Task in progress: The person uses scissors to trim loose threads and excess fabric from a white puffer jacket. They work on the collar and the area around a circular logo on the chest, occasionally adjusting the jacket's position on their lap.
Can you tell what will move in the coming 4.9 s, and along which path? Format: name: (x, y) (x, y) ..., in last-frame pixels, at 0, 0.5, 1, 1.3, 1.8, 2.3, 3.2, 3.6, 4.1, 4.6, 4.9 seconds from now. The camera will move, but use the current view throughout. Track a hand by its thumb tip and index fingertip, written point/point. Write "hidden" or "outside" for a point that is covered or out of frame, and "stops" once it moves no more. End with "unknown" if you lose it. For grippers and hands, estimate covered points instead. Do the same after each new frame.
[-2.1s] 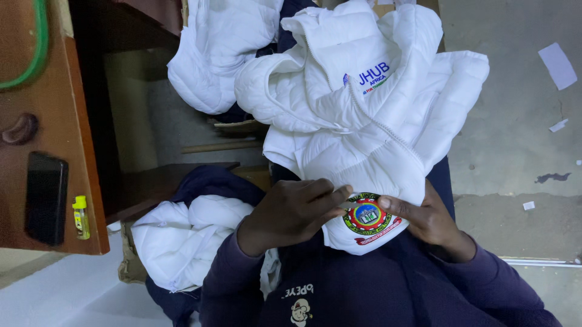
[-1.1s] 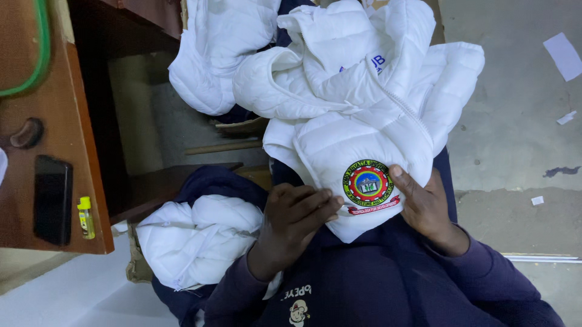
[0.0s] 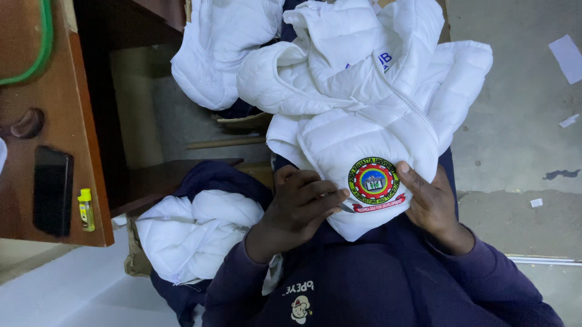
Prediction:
white puffer jacket with round logo: (364, 114) (361, 116) (360, 116) (360, 116) (361, 116) (353, 119) (362, 122) stops
left hand: (339, 202)/(350, 190) (339, 203)/(339, 200) (339, 205)/(340, 198) (341, 202)/(341, 197) (340, 204)/(341, 196) (344, 205)/(350, 193) (339, 216)/(346, 201) (338, 213)/(346, 203) (340, 211)/(341, 210) (338, 207)/(350, 203) (335, 206)/(350, 200)
right hand: (404, 158)/(388, 152) (400, 160)/(383, 154) (401, 160)/(384, 153) (403, 161)/(385, 152) (405, 164)/(387, 150) (354, 240)/(343, 220) (378, 219)/(366, 181) (377, 221)/(362, 175) (377, 224)/(361, 181) (374, 223)/(363, 180) (372, 222)/(361, 179)

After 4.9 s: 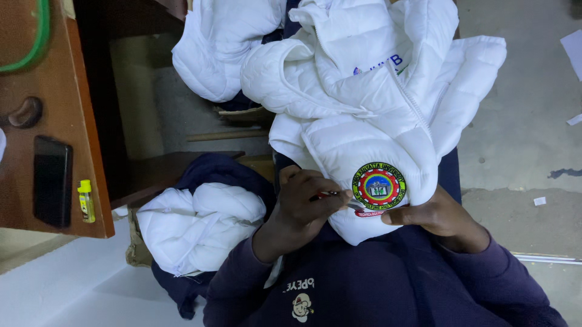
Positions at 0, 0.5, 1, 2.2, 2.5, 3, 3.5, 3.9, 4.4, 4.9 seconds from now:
small thread scissors: (342, 200) (345, 198) (346, 203) (380, 208) (374, 209) (373, 206) (367, 200) (372, 198) (375, 202) (374, 204)
left hand: (339, 201)/(354, 195) (342, 200)/(354, 189) (350, 209)/(344, 192) (377, 217)/(381, 203) (375, 217)/(382, 201) (373, 213)/(381, 206) (372, 211)/(373, 190) (374, 209)/(374, 190) (375, 211)/(377, 194) (376, 219)/(371, 199)
right hand: (377, 218)/(366, 174) (379, 216)/(369, 171) (406, 174)/(374, 163) (401, 165)/(405, 195) (399, 169)/(406, 198) (401, 168)/(390, 194) (402, 165)/(376, 185) (404, 165)/(374, 183) (391, 190)/(383, 172) (396, 176)/(378, 170)

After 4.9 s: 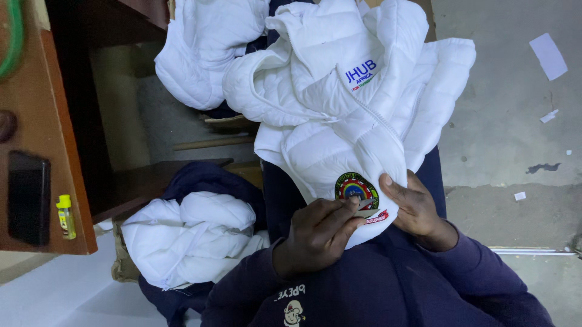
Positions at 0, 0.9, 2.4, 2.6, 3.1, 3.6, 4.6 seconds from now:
small thread scissors: (360, 206) (365, 215) (341, 194) (289, 180) (294, 191) (333, 192) (339, 194)
left hand: (363, 221)/(356, 201) (366, 226)/(362, 205) (351, 189)/(348, 185) (302, 165)/(307, 180) (306, 185)/(305, 156) (336, 193)/(336, 177) (335, 201)/(339, 194)
right hand: (381, 177)/(363, 172) (389, 178)/(370, 147) (390, 163)/(366, 169) (390, 163)/(367, 171) (382, 160)/(362, 179) (378, 161)/(354, 173) (371, 161)/(359, 173)

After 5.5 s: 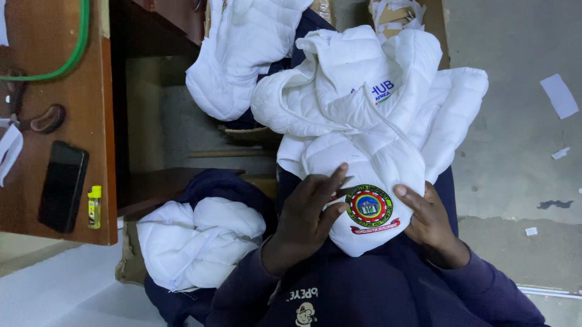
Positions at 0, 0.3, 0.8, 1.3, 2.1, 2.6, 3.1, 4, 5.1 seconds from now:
small thread scissors: (335, 195) (328, 219) (331, 213) (349, 204) (369, 217) (373, 212) (371, 211) (375, 208) (373, 204)
left hand: (347, 204)/(346, 167) (354, 228)/(354, 190) (346, 218)/(344, 183) (353, 214)/(357, 189) (379, 223)/(366, 204) (380, 216)/(368, 195) (380, 219)/(369, 193) (382, 219)/(372, 193) (380, 213)/(369, 187)
right hand: (395, 183)/(380, 184) (388, 195)/(378, 180) (389, 194)/(382, 178) (382, 203)/(372, 191) (398, 210)/(423, 170) (410, 201)/(415, 167) (408, 207)/(419, 178) (403, 210)/(411, 202) (410, 196)/(418, 163)

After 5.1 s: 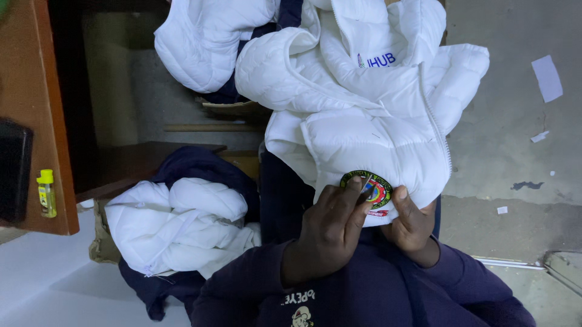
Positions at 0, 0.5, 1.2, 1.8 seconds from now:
left hand: (368, 207)/(357, 179) (373, 208)/(362, 183) (372, 196)/(363, 179) (372, 198)/(362, 179)

